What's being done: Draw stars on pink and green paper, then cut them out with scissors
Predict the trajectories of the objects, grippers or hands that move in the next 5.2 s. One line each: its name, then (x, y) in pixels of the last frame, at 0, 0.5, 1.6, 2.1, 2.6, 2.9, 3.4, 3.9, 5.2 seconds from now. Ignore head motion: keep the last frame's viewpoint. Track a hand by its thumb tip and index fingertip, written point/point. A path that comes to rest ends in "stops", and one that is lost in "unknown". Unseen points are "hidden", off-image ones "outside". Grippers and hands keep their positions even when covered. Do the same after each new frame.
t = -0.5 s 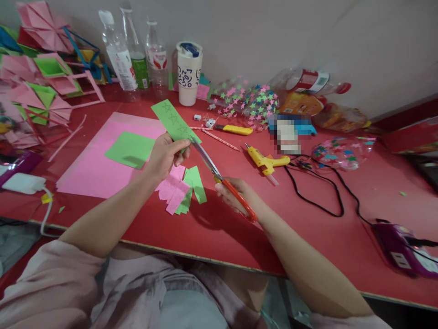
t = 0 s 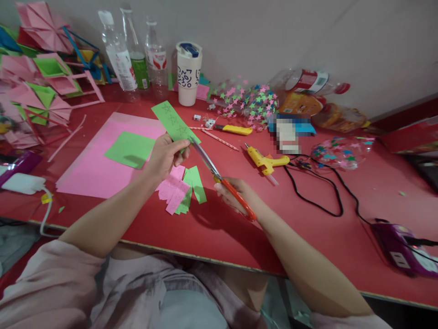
green paper strip with drawn stars: (174, 123) (174, 124) (176, 143) (177, 143) (178, 144) (178, 143) (175, 123) (175, 126) (172, 133)
left hand: (189, 142)/(187, 153) (190, 142)/(187, 154) (191, 142)/(193, 160) (192, 142)/(194, 160) (193, 143)/(193, 161) (192, 142)/(192, 160) (190, 135)/(186, 143) (196, 141)/(193, 145) (195, 142)/(196, 150)

